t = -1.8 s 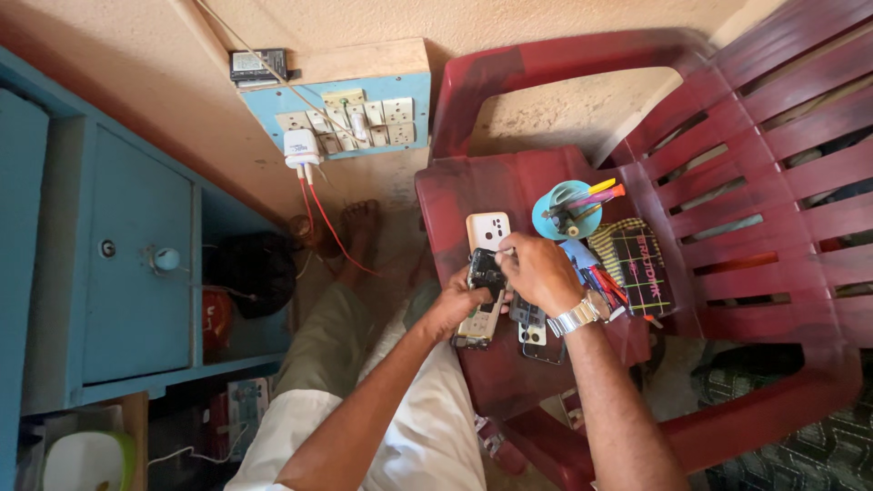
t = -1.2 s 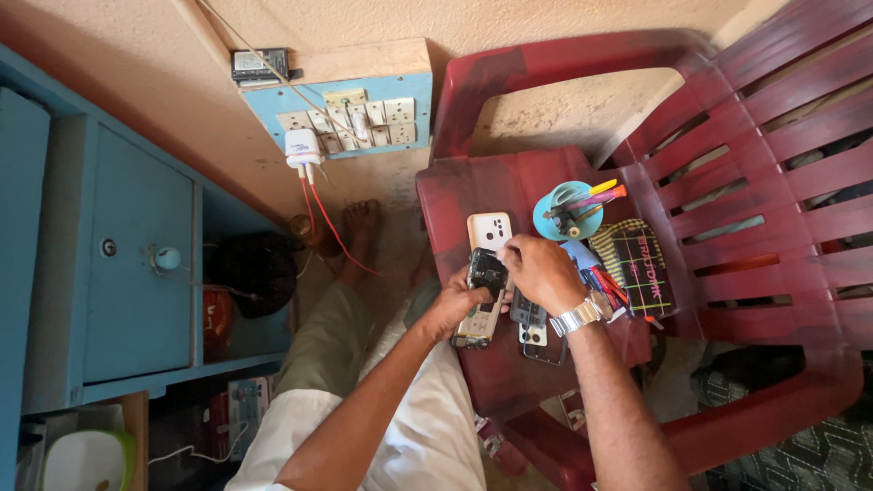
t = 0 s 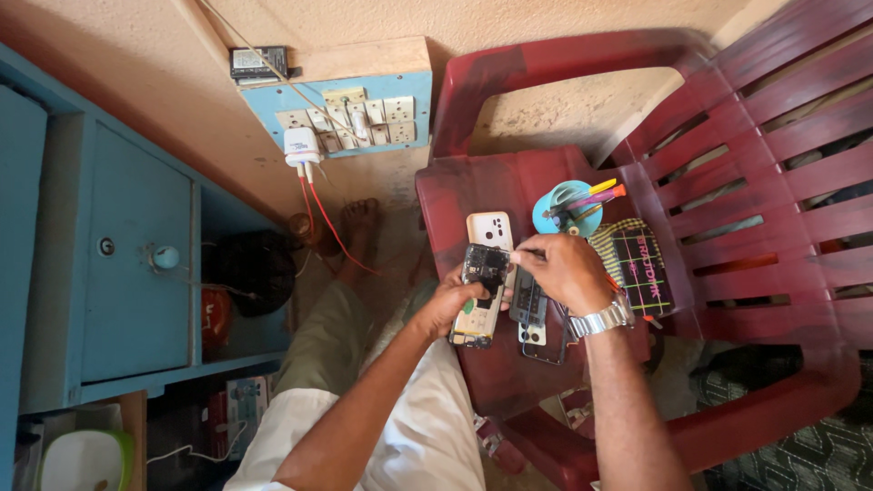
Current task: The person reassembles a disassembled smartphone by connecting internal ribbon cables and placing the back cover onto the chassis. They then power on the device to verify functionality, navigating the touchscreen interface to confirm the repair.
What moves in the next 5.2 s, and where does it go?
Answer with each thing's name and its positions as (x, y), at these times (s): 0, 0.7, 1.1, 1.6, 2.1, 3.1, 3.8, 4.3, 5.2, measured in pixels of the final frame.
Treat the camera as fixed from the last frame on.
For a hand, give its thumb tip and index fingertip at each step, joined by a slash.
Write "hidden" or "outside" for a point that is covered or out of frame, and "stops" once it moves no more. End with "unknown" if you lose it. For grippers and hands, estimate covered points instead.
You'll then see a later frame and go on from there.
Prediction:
Vivo smartphone with open back: (479, 296) (457, 281) (441, 272) (431, 274) (366, 247) (303, 226) (295, 241) (307, 260) (342, 269)
small black motherboard cover: (486, 263) (453, 245) (433, 231) (426, 235) (412, 202) (353, 216) (392, 237) stops
thin metal pry tool: (513, 255) (467, 253) (448, 237) (441, 233) (431, 195) hidden hidden (489, 302) (486, 299)
left hand: (487, 292)/(501, 260) (428, 231)/(466, 239) (421, 222)/(462, 236) (414, 223)/(455, 238) (341, 193)/(394, 210) (267, 162)/(340, 176) (265, 186)/(329, 197) (299, 259)/(338, 218) (325, 241)/(379, 230)
right hand: (514, 257)/(521, 254) (462, 287)/(472, 261) (459, 256)/(463, 241) (448, 256)/(456, 238) (432, 230)/(443, 203) (383, 250)/(397, 219) (435, 233)/(449, 242) (473, 277)/(489, 272) (420, 271)/(423, 267)

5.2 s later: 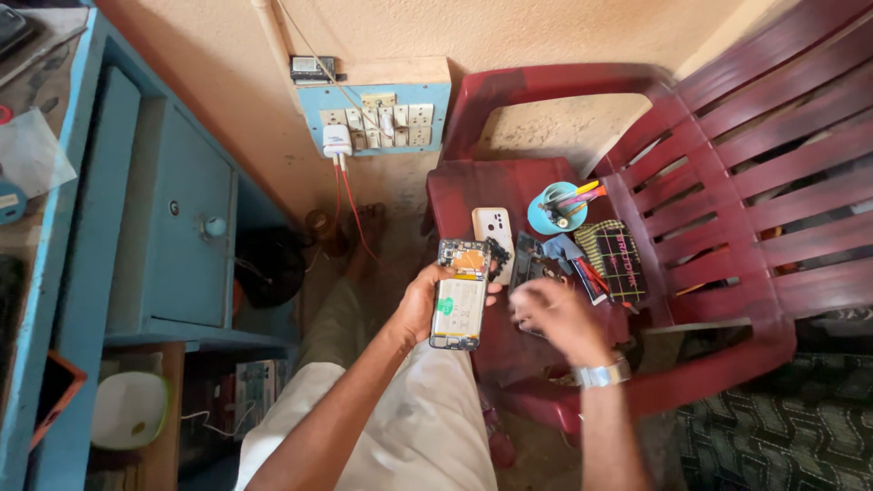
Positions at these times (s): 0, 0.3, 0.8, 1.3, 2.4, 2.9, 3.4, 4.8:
Vivo smartphone with open back: (460, 295) (473, 298) (481, 301) (478, 298) (489, 333) stops
left hand: (450, 270)/(488, 263) (467, 279)/(488, 264) (472, 280)/(486, 267) (471, 276)/(483, 272) (491, 334)/(493, 309) (495, 341)/(501, 309) stops
right hand: (518, 298)/(515, 295) (487, 326)/(479, 324) (493, 329)/(487, 328) (500, 315)/(499, 311) (512, 322)/(520, 317) (521, 338)/(531, 318) (519, 335)/(526, 318) (517, 320)/(519, 315)

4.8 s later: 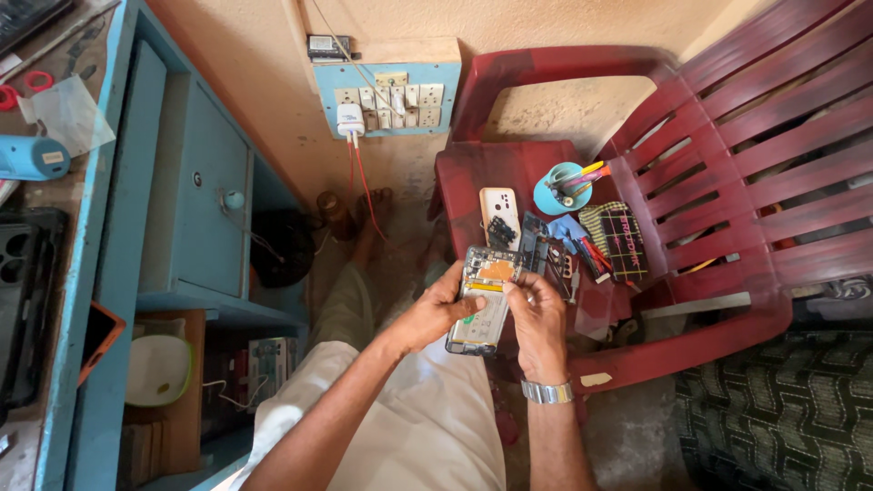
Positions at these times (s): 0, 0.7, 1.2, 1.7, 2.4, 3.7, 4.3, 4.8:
left hand: (485, 301)/(489, 274) (453, 261)/(478, 243) (484, 271)/(486, 245) (494, 276)/(484, 239) (504, 282)/(494, 240) stops
right hand: (507, 286)/(509, 282) (504, 316)/(493, 309) (498, 313)/(490, 307) (499, 311)/(492, 316) (505, 315)/(500, 315) stops

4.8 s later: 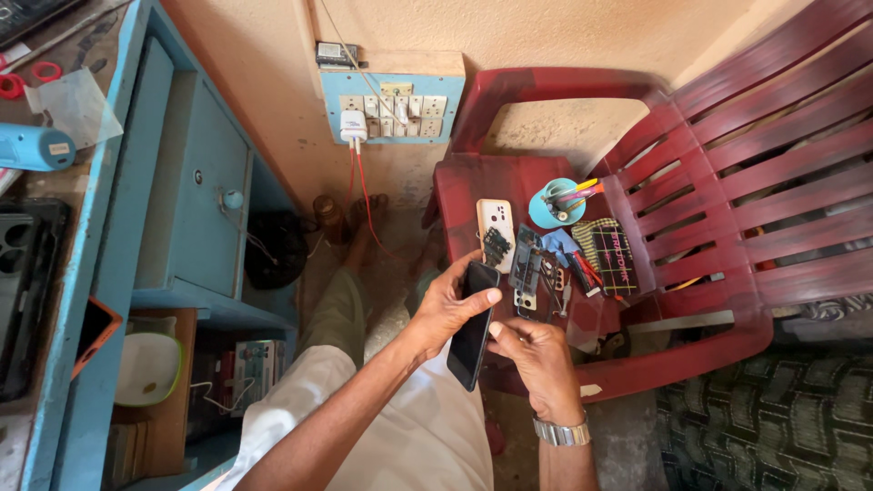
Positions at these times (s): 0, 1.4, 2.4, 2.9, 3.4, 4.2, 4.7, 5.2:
Vivo smartphone with open back: (472, 326) (489, 277) (494, 273) (500, 263) stops
left hand: (496, 295)/(486, 254) (472, 252)/(483, 249) (478, 250)/(488, 244) (479, 288)/(485, 266) (466, 316)/(488, 288) (468, 307)/(488, 287) (465, 310)/(489, 292) (466, 309)/(487, 284)
right hand: (495, 328)/(489, 328) (505, 291)/(504, 295) (510, 288)/(501, 285) (518, 280)/(511, 279) (519, 280)/(510, 278) (522, 281)/(514, 278) (524, 280)/(512, 276) (524, 276)/(512, 270)

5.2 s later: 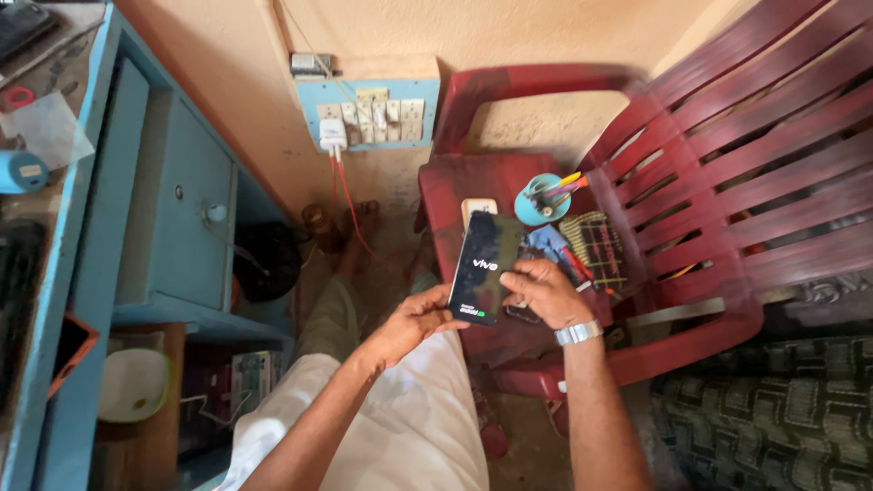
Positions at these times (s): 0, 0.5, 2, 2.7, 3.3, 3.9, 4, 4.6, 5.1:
left hand: (449, 314)/(469, 288) (494, 324)/(446, 255) (493, 322)/(441, 253) (494, 324)/(444, 255) stops

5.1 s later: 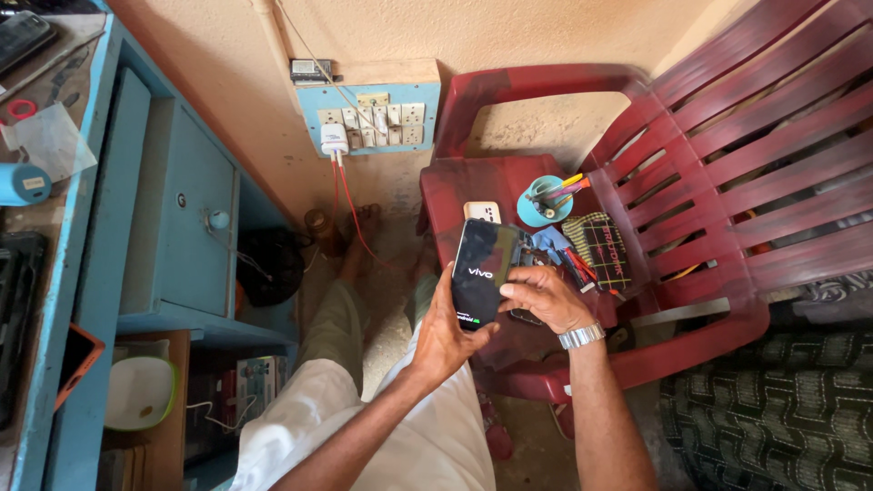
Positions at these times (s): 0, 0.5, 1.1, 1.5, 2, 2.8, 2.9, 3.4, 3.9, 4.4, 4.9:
Vivo smartphone with open back: (482, 274) (479, 276) (469, 267) (473, 271) (465, 263) (465, 269) (464, 270) (465, 271) (467, 271) (467, 271) (470, 290)
left hand: (495, 330)/(446, 262) (445, 265)/(474, 258) (443, 261)/(468, 260) (438, 248)/(495, 259) (428, 242)/(488, 250) (427, 244)/(484, 246) (427, 246)/(483, 247) (428, 247)/(484, 249) (429, 247)/(485, 248) (430, 246)/(486, 249) (439, 266)/(491, 275)
right hand: (506, 289)/(495, 291) (507, 290)/(494, 289) (500, 303)/(488, 307) (491, 316)/(483, 319) (510, 277)/(502, 290) (523, 258)/(519, 283) (523, 258)/(520, 283) (523, 258)/(521, 284) (523, 257)/(520, 284) (522, 256)/(519, 283) (543, 254)/(521, 263)

